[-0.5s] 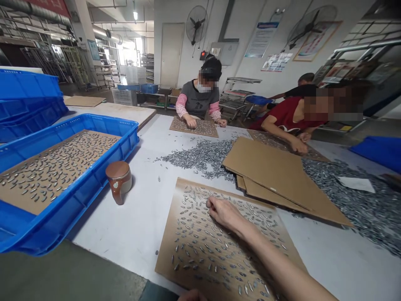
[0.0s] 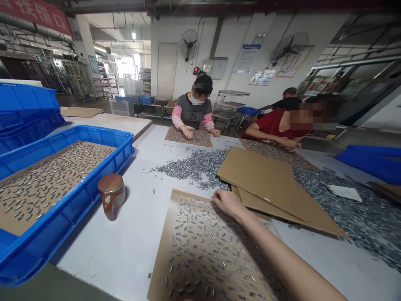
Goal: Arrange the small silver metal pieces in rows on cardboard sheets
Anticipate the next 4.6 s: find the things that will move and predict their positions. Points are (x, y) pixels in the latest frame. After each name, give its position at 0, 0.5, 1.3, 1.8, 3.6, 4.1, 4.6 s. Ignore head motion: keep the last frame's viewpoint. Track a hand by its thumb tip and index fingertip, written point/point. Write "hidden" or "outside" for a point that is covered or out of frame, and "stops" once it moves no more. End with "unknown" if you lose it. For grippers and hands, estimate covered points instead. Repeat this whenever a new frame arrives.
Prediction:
right hand: (215, 198)/(215, 199) (197, 179)/(197, 177) (195, 190)/(193, 193) (188, 218)/(183, 217) outside (184, 285)/(181, 288) (198, 242)/(194, 245)

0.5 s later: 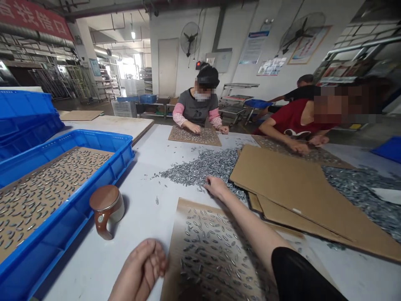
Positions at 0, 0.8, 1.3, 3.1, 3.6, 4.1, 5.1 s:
handful of small silver metal pieces: hidden hidden hidden hidden hidden outside (164, 233)
left hand: (157, 240)/(158, 254) (196, 184)/(205, 187) unknown
right hand: (206, 186)/(206, 183) (205, 205)/(203, 210) (198, 255)/(191, 252) outside outside (213, 284)/(209, 287) (187, 210)/(185, 214)

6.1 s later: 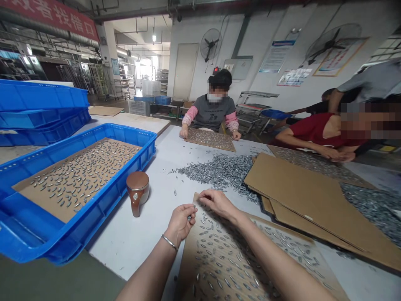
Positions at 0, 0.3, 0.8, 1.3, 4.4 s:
left hand: (198, 207)/(193, 207) (197, 206)/(193, 207) (192, 204)/(191, 205) (192, 201)/(198, 205) (227, 268)/(224, 275)
right hand: (201, 201)/(198, 203) (201, 201)/(201, 205) (204, 199)/(203, 200) (192, 214)/(194, 216) (248, 288)/(240, 289)

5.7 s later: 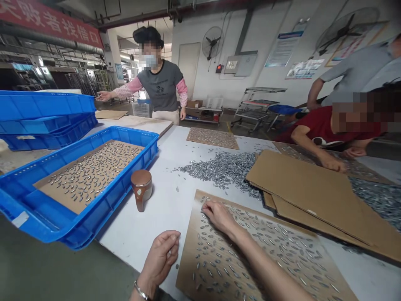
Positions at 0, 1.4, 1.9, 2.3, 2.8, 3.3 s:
handful of small silver metal pieces: (169, 253) (174, 283) (183, 294) hidden hidden hidden
left hand: (176, 236)/(178, 236) (181, 260)/(179, 258) (186, 263)/(189, 278) outside outside (205, 290)/(198, 300)
right hand: (205, 209)/(204, 214) (202, 218)/(203, 225) (199, 259)/(196, 269) outside outside (231, 247)/(229, 254)

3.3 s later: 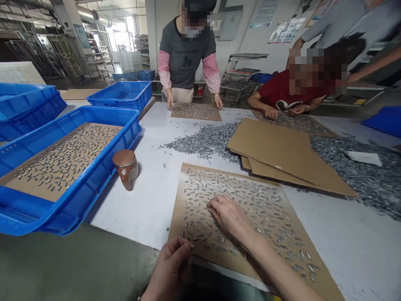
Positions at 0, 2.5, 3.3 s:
left hand: (191, 243)/(186, 251) (210, 262)/(209, 278) (204, 251)/(202, 265)
right hand: (212, 206)/(211, 211) (218, 257)/(214, 260) (214, 224)/(215, 233)

